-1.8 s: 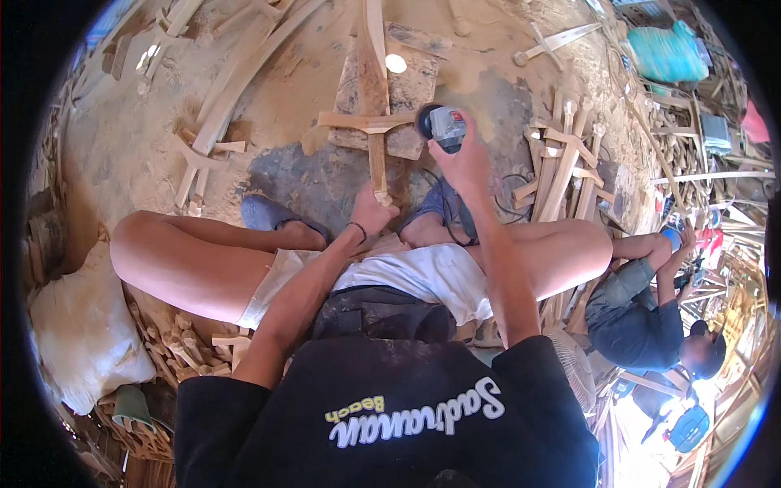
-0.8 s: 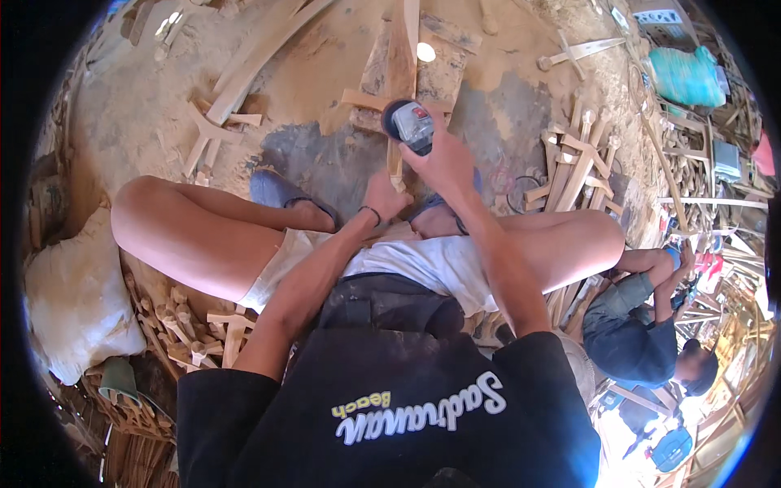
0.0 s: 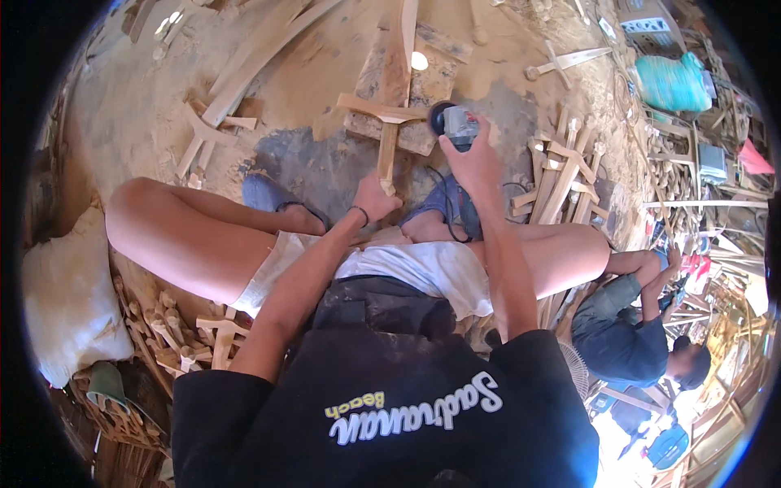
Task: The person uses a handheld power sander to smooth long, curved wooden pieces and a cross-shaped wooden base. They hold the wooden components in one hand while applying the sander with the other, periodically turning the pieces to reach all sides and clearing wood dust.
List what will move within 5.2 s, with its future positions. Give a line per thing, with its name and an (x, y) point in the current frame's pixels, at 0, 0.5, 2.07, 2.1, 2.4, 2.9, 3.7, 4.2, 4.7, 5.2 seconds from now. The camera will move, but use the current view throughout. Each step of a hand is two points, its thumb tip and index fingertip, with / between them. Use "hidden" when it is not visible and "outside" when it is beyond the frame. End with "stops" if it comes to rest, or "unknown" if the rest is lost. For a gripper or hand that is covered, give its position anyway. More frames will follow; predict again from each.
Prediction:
handheld power sander: (459, 126) (420, 132) (372, 104) (371, 104) (365, 103) (408, 119) (461, 123) (439, 118) (367, 100) (465, 125)
right hand: (446, 139)/(480, 117) (412, 147)/(444, 117) (364, 123)/(392, 90) (363, 123)/(390, 89) (359, 121)/(386, 87) (399, 137)/(427, 105) (446, 135)/(483, 120) (426, 132)/(463, 113) (358, 121)/(388, 89) (448, 134)/(485, 123)

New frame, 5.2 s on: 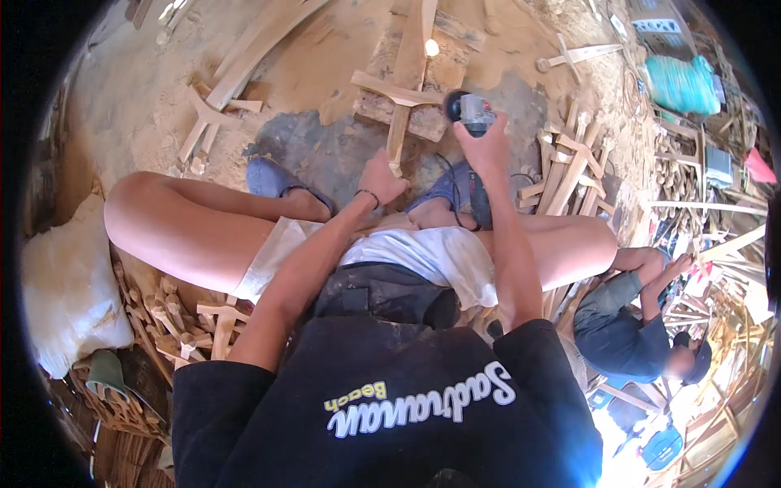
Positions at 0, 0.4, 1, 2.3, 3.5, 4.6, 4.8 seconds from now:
handheld power sander: (475, 113) (519, 131) (460, 109) (478, 105) (377, 90) (430, 107) (451, 106)
left hand: (407, 176)/(389, 155) (412, 167)/(411, 143) (399, 173)/(389, 161) stops
right hand: (458, 122)/(495, 113) (508, 119)/(542, 127) (449, 117)/(485, 98) (462, 112)/(499, 100) (372, 109)/(401, 77) (419, 124)/(453, 100) (437, 119)/(473, 100)

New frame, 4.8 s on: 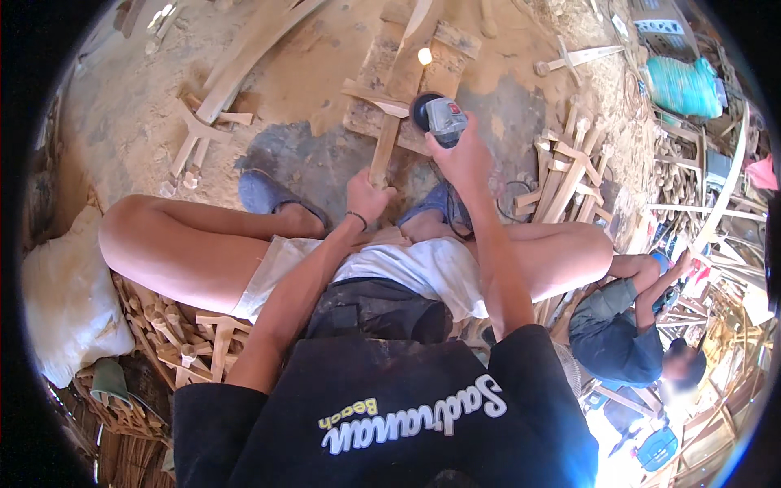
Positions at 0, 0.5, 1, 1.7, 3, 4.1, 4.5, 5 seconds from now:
handheld power sander: (444, 120) (396, 106) (391, 106) (498, 135) (423, 162) hidden hidden hidden
curved wooden sword: (405, 76) (408, 64) (409, 67) (412, 75) (392, 106) (398, 98) (381, 97) (387, 85)
left hand: (391, 185)/(380, 176) (393, 184)/(382, 167) (395, 184)/(382, 169) (388, 178)/(370, 155) (360, 217)/(350, 225) (375, 186)/(358, 180) (361, 180)/(346, 175) (355, 182)/(341, 172)
right hand: (429, 134)/(468, 112) (383, 125)/(421, 97) (382, 126)/(415, 94) (477, 132)/(516, 130) (425, 193)/(452, 141) (417, 65)/(436, 34) (353, 64)/(375, 30) (348, 59)/(371, 34)

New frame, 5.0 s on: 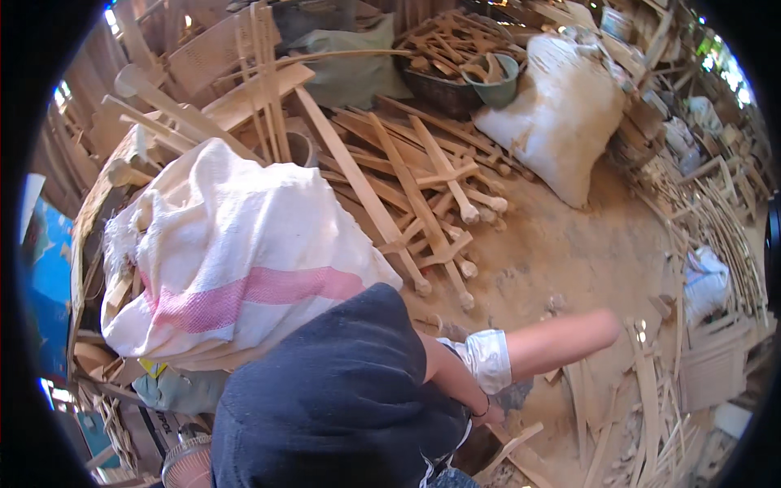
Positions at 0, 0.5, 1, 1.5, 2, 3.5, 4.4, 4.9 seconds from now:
curved wooden sword: (360, 185) (360, 185) (360, 185) (346, 179) (415, 163) (608, 240) (586, 227) (533, 226)
left hand: (472, 422)/(481, 415) (465, 430)/(474, 424) (489, 240)/(492, 245) (356, 169)/(345, 182) (399, 137)/(407, 143) (612, 157)/(610, 196) (636, 181)/(636, 202) (471, 178)/(464, 179)
right hand: (574, 461)/(574, 467) outside outside outside outside outside outside outside

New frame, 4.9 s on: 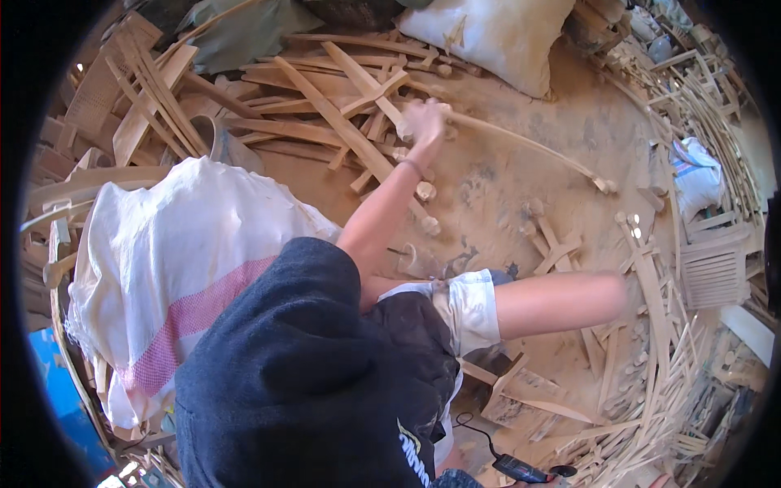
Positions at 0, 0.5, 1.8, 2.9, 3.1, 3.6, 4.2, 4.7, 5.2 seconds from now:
handheld power sander: (527, 472) (531, 470) (556, 465) (516, 483) (505, 485) outside outside (544, 478) hidden
curved wooden sword: (512, 138) (528, 174) (528, 174) (528, 174) (546, 169) hidden hidden (643, 139) (500, 18)
bunch of wooden swords: (348, 110) (360, 113) (392, 97) (386, 102) stops
left hand: (426, 94)/(420, 97) (348, 134)/(348, 149) (430, 73)/(426, 94) (483, 196)/(482, 181) (487, 186)/(476, 176) (522, 188)/(516, 177) (534, 195)/(524, 184) (585, 187)/(569, 195) (529, 113)/(524, 128)
right hand: (575, 451)/(565, 453) (573, 450)/(563, 453) (587, 444)/(577, 448) outside outside outside outside (559, 480)/(548, 480) unknown

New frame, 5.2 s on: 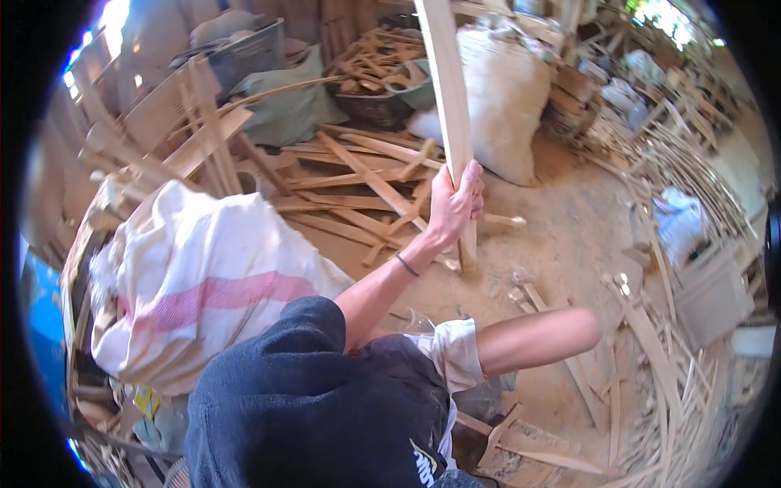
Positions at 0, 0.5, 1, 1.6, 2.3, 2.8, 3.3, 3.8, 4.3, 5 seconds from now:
curved wooden sword: (527, 445) (527, 445) (527, 445) (527, 445) (527, 440) (526, 451) (554, 455) (523, 436) (580, 466) (607, 428)
curved wooden sword: (450, 104) (161, 118) (105, 204) (75, 318) hidden hidden hidden hidden hidden hidden
left hand: (473, 160)/(474, 173) (205, 93)/(216, 98) (112, 169)/(112, 177) (81, 235)/(77, 200) (466, 416)/(483, 390) (464, 436)/(469, 425) (485, 446)/(511, 435) (447, 402)/(460, 394) (541, 459)/(573, 450) (612, 348)/(604, 359)

